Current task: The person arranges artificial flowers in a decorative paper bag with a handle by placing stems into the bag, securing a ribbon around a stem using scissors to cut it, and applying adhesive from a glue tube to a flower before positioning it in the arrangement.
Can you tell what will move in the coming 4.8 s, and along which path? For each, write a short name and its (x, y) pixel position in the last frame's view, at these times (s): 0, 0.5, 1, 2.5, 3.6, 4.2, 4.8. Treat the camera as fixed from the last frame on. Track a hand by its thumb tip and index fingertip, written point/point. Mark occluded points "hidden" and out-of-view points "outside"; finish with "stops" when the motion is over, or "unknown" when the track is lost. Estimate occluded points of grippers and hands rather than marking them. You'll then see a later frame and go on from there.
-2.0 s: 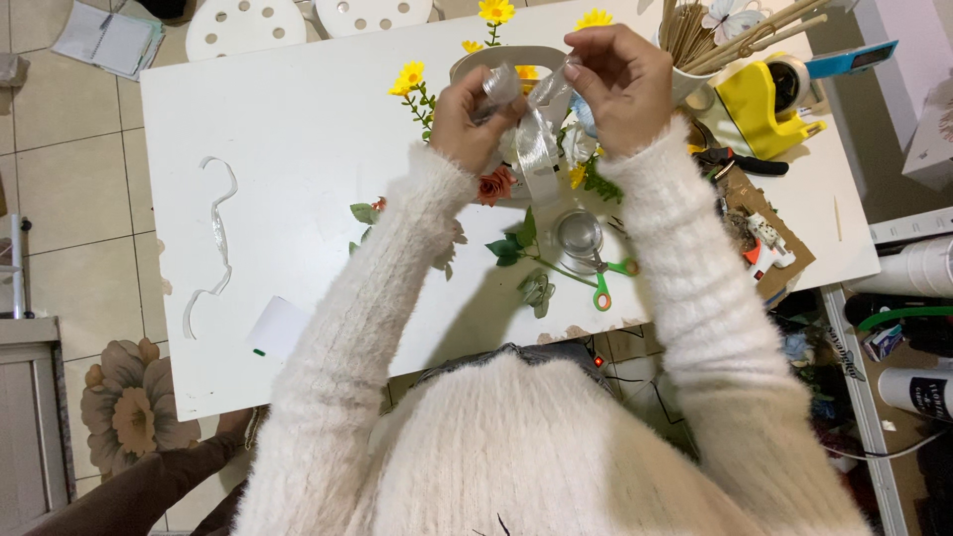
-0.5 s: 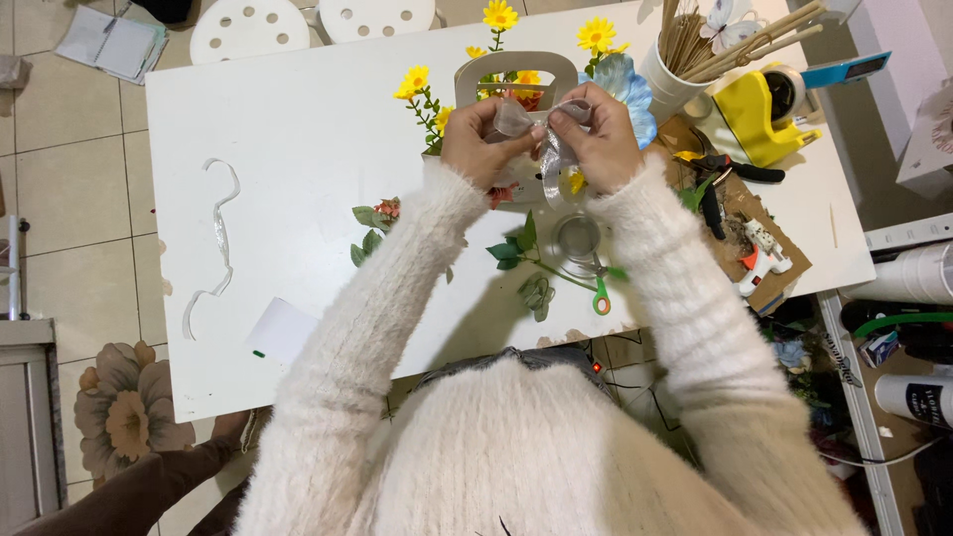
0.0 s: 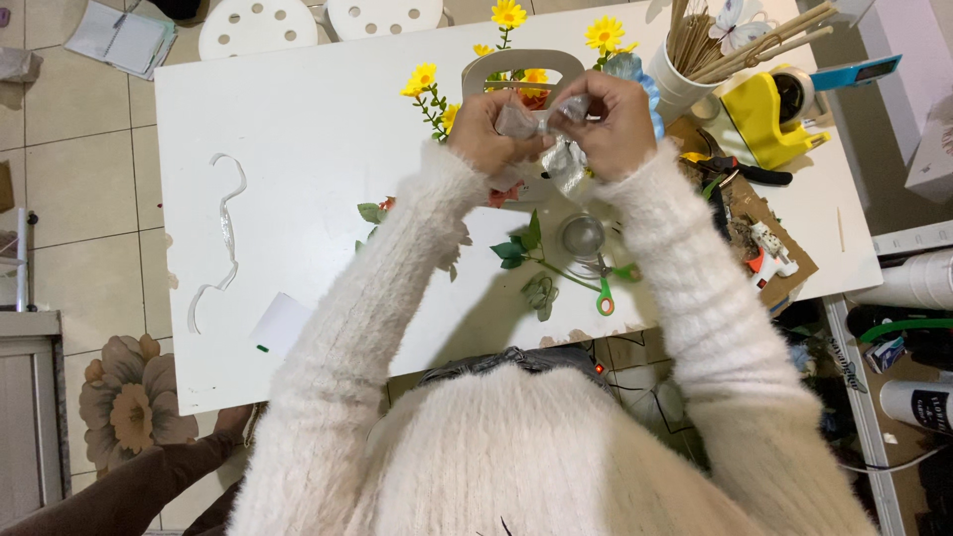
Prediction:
sheer silver ribbon bow: (543, 124) (544, 129) (537, 100) (538, 60) (535, 58) (536, 64) (495, 275)
left hand: (553, 144)/(527, 131) (555, 146)/(531, 136) (524, 104)/(522, 96) (536, 53)/(523, 52) (532, 51)/(523, 49) (534, 60)/(522, 49) (481, 257)/(442, 242)
right hand: (543, 120)/(554, 112) (553, 141)/(557, 121) (548, 106)/(557, 94) (558, 130)/(578, 120) (619, 242)/(631, 242) (561, 152)/(583, 126) (539, 296)/(538, 281)

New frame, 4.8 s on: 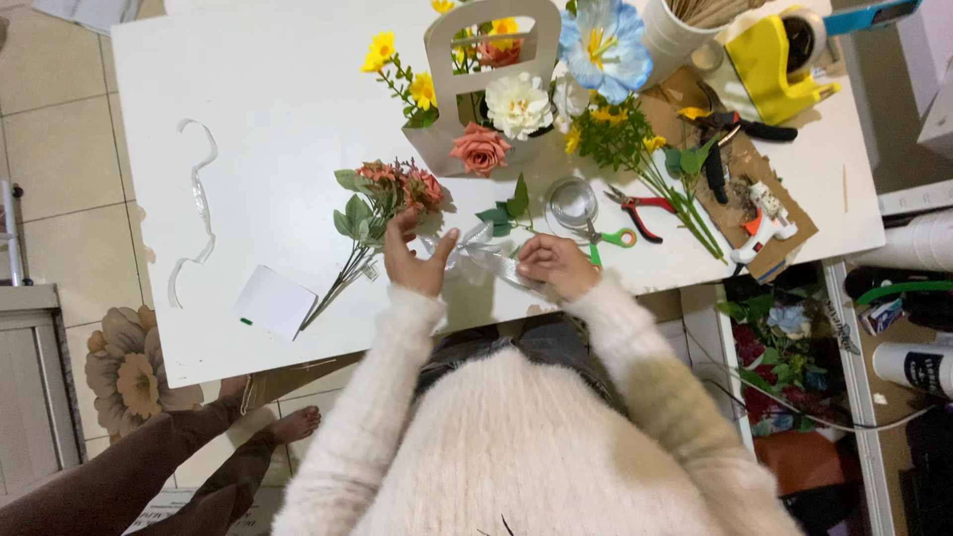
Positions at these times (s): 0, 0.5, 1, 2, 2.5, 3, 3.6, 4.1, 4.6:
sheer silver ribbon bow: (474, 249) (460, 260) (477, 253) (461, 252) (470, 251) (459, 253) (467, 243) (465, 244) (498, 249)
green-handled scissors: (599, 240) (599, 240) (599, 240) (595, 276) (549, 247) (532, 283) (541, 283) (555, 273) (541, 242)
left hand: (456, 231)/(415, 215) (497, 258)/(494, 273) (510, 267)/(504, 258) (512, 244)/(506, 245) (518, 252)/(507, 255) (514, 242)/(501, 245) (519, 252)/(507, 248) (521, 255)/(508, 251) (504, 314)/(506, 295)
right hand: (520, 269)/(519, 253) (501, 282)/(502, 266) (512, 273)/(511, 270) (568, 292)/(587, 266) (523, 259)/(532, 248) (515, 302)/(526, 283) (527, 299)/(534, 285) (532, 286)/(539, 277) (523, 263)/(530, 245)

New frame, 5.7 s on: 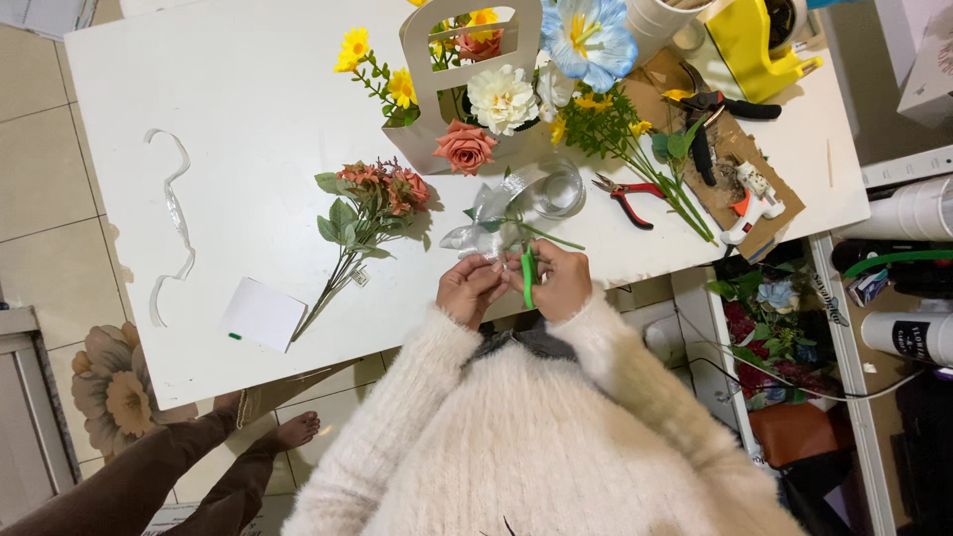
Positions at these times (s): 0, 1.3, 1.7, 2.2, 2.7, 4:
sheer silver ribbon bow: (490, 226) (471, 238) (467, 236) (471, 235) (498, 234) (507, 218)
green-handled scissors: (527, 266) (518, 288) (522, 287) (525, 289) (600, 239) hidden
left hand: (500, 265)/(493, 261) (493, 253)/(468, 257) (495, 251)/(468, 256) (502, 253)/(475, 254) (491, 279)/(478, 256) (455, 211)/(481, 165)
right hand: (504, 273)/(512, 259) (502, 296)/(518, 284) (508, 299)/(521, 287) (512, 303)/(522, 289) (587, 264)/(608, 240) (510, 229)/(507, 202)

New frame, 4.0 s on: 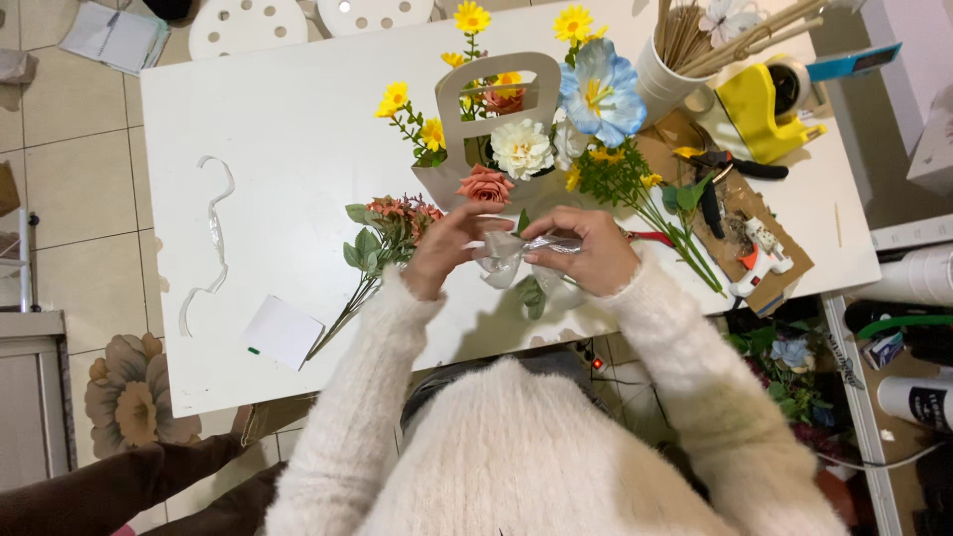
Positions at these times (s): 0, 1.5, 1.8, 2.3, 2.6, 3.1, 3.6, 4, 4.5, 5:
sheer silver ribbon bow: (521, 252) (507, 194) (512, 99) (511, 65) (509, 60) (511, 55) (517, 60) (517, 58) stops
left hand: (474, 242)/(500, 203) (512, 210)/(495, 184) (508, 104)/(494, 93) (510, 96)/(506, 40) (511, 70)/(506, 56) (506, 60)/(505, 49) (501, 64)/(505, 51) (502, 62)/(504, 47) stops
right hand: (523, 262)/(522, 238) (510, 211)/(514, 163) (524, 108)/(529, 83) (518, 74)/(533, 55) (516, 67)/(533, 52) (519, 60)/(540, 50) (530, 113)/(567, 57) (529, 120)/(570, 71) (539, 147)/(579, 88) (486, 126)/(474, 114)

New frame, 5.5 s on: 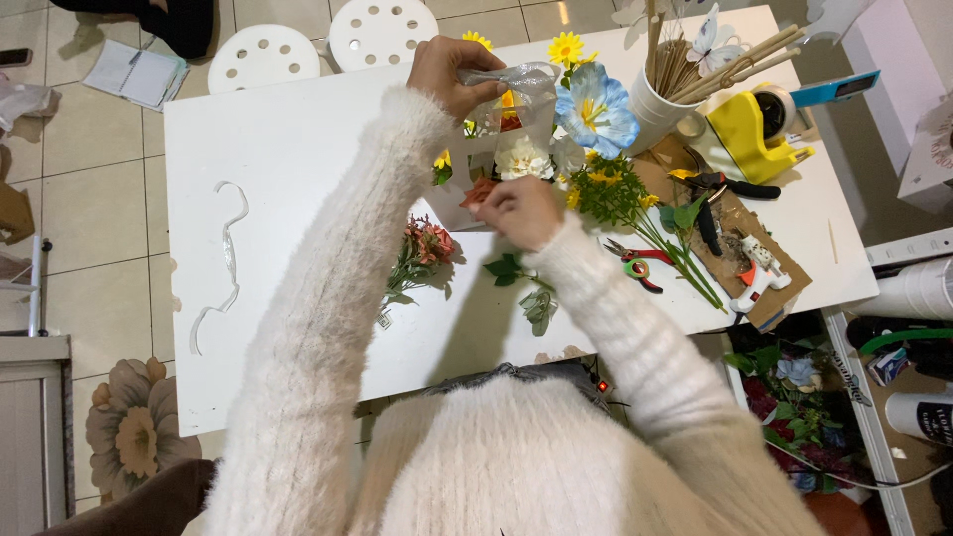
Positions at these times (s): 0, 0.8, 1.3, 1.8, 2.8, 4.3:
sheer silver ribbon bow: (509, 79) (511, 76) (511, 78) (511, 76) (509, 80) (468, 297)
white hot glue gun: (761, 270) (761, 270) (761, 270) (761, 270) (775, 270) (600, 126)
left hand: (509, 87)/(506, 70) (506, 80)/(505, 66) (507, 84)/(504, 70) (509, 81)/(505, 70) (505, 92)/(498, 68) (503, 212)/(500, 202)
right hand: (470, 212)/(476, 219) (537, 125)/(551, 167) (555, 145)/(550, 151) (540, 255)/(547, 245) (725, 296)/(728, 280) (631, 135)/(613, 143)

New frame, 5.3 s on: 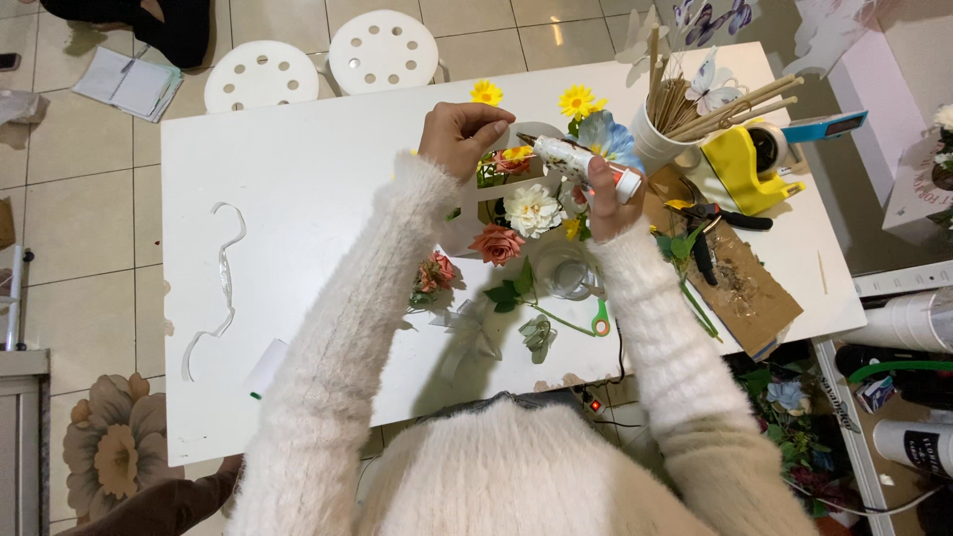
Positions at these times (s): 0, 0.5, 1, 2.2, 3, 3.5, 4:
right hand: (594, 159)/(602, 181) (597, 159)/(609, 171) (583, 170)/(597, 199) stops

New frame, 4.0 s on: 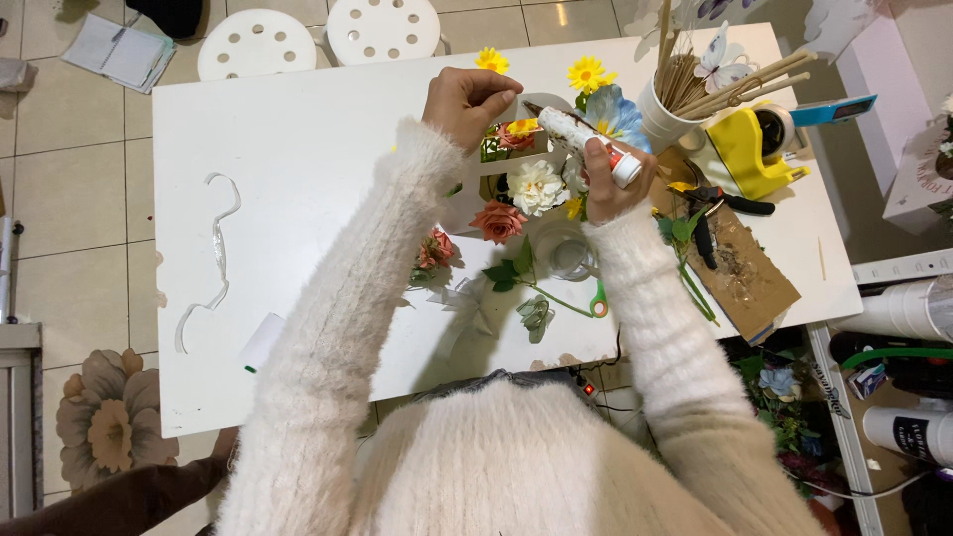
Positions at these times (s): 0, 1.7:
white hot glue gun: (588, 143) (753, 287)
left hand: (515, 94)/(521, 87) (455, 138)/(448, 93)
right hand: (595, 144)/(609, 148) (605, 295)/(585, 282)

